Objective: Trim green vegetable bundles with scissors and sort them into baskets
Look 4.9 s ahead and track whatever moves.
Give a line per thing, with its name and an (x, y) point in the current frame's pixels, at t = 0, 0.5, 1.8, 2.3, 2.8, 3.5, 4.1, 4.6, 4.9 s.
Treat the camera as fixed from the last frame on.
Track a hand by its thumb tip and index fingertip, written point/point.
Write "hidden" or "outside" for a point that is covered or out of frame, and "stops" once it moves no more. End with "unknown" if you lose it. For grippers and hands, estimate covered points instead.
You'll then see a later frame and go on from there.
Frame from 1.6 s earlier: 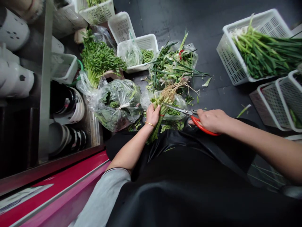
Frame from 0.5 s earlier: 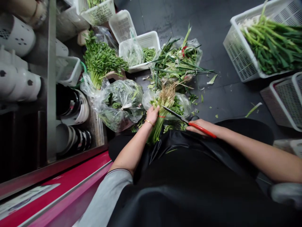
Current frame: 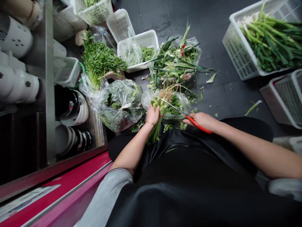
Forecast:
red-handled scissors: (185, 115) (184, 115) (183, 118) (163, 101) (172, 107) (186, 117) (195, 109) (190, 111) (187, 113)
celery bundle with red band: (159, 116) (157, 117) (166, 130) (156, 120) (160, 119) (156, 115) stops
left hand: (158, 106)/(156, 105) (160, 110)/(157, 104) (172, 119)/(171, 119) (145, 100)/(155, 102) (167, 111)/(166, 106) (157, 110)/(156, 108) (161, 107)/(158, 102) stops
right hand: (181, 120)/(190, 122) (181, 122)/(190, 119) (183, 126)/(187, 126) (154, 106)/(156, 109) unknown

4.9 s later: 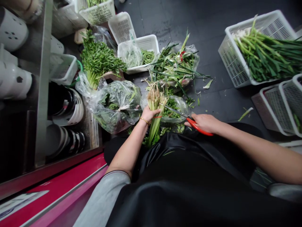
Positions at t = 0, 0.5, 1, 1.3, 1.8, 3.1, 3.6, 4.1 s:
red-handled scissors: (186, 117) (192, 116) (191, 119) (189, 124) (195, 120) (186, 119) (191, 116) (194, 119)
left hand: (162, 110)/(157, 105) (163, 111)/(158, 105) (165, 112)/(161, 106) (164, 110)/(161, 106) (160, 111)/(159, 108) (162, 113)/(159, 109) (164, 114)/(160, 110) (163, 112)/(158, 109)
right hand: (184, 123)/(192, 123) (190, 123)/(198, 121) (188, 125)/(197, 127) (187, 126)/(191, 135) (193, 122)/(197, 131) (185, 124)/(195, 124) (189, 122)/(198, 119) (192, 125)/(200, 126)

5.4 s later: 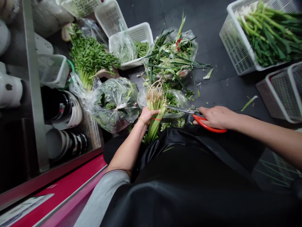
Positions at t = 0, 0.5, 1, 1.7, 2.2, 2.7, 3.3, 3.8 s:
red-handled scissors: (193, 113) (193, 117) (196, 115) (192, 122) (197, 126) (192, 119) (202, 125) (197, 120)
right hand: (195, 121)/(203, 116) (189, 125)/(197, 131) (195, 124)/(202, 119) (192, 128)/(198, 129) (195, 134)/(197, 136) (193, 126)/(200, 124) (202, 133)/(207, 132) (195, 125)/(202, 128)

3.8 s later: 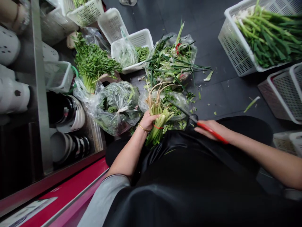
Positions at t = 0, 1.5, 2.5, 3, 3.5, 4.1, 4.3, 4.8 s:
red-handled scissors: (196, 122) (207, 117) (205, 121) (200, 123) (203, 121) (207, 118) (199, 120) (199, 116)
left hand: (161, 116)/(160, 112) (163, 112)/(162, 111) (164, 117)/(162, 114) (165, 116)/(162, 113) (158, 114)/(156, 110) (156, 111)/(154, 108) (159, 116)/(158, 113) (164, 124)/(164, 121)
right hand: (195, 128)/(202, 131) (204, 124)/(211, 125) (202, 129)/(209, 128) (200, 132)/(207, 130) unknown

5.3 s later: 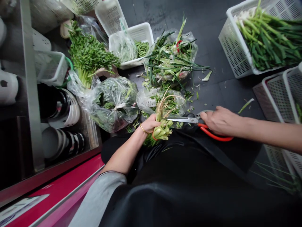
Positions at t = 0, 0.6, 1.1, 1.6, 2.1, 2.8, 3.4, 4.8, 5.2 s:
red-handled scissors: (197, 122) (197, 121) (192, 112) (191, 116) (190, 117) (196, 113) (202, 115) (185, 122) (182, 124)
celery bundle with red band: (157, 132) (155, 119) (154, 120) (152, 119) (155, 121) stops
left hand: (166, 126)/(167, 121) (161, 111)/(157, 108) (157, 113)/(156, 106) (158, 111)/(153, 103) (155, 108)/(154, 106) (159, 109)/(155, 106) (157, 109)/(154, 106) (154, 110)/(150, 106) (156, 109)/(151, 106)
right hand: (204, 120)/(207, 121) (202, 127)/(204, 123) (192, 121)/(198, 120) (190, 126)/(199, 123) (188, 122)/(195, 121) (193, 121)/(199, 121) (196, 125)/(202, 127) (185, 128)/(192, 124) (180, 127)/(185, 129)

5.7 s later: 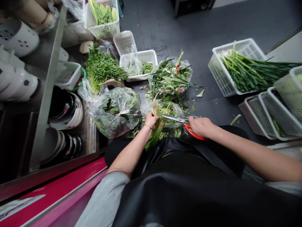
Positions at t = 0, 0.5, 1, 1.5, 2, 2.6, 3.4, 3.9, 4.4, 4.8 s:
red-handled scissors: (184, 122) (190, 122) (188, 122) (189, 123) (187, 123) (184, 124) (186, 123) (188, 122) (188, 124) (190, 126)
celery bundle with red band: (158, 126) (159, 125) (160, 126) (160, 127) (160, 127) (161, 131) (161, 129) (162, 130) (162, 133) (161, 137)
left hand: (162, 116)/(158, 114) (164, 116)/(160, 114) (165, 117)/(161, 115) (165, 117)/(162, 116) (166, 118)/(162, 117) (168, 124)/(165, 124) (168, 123)/(166, 119) (169, 124)/(170, 119) unknown

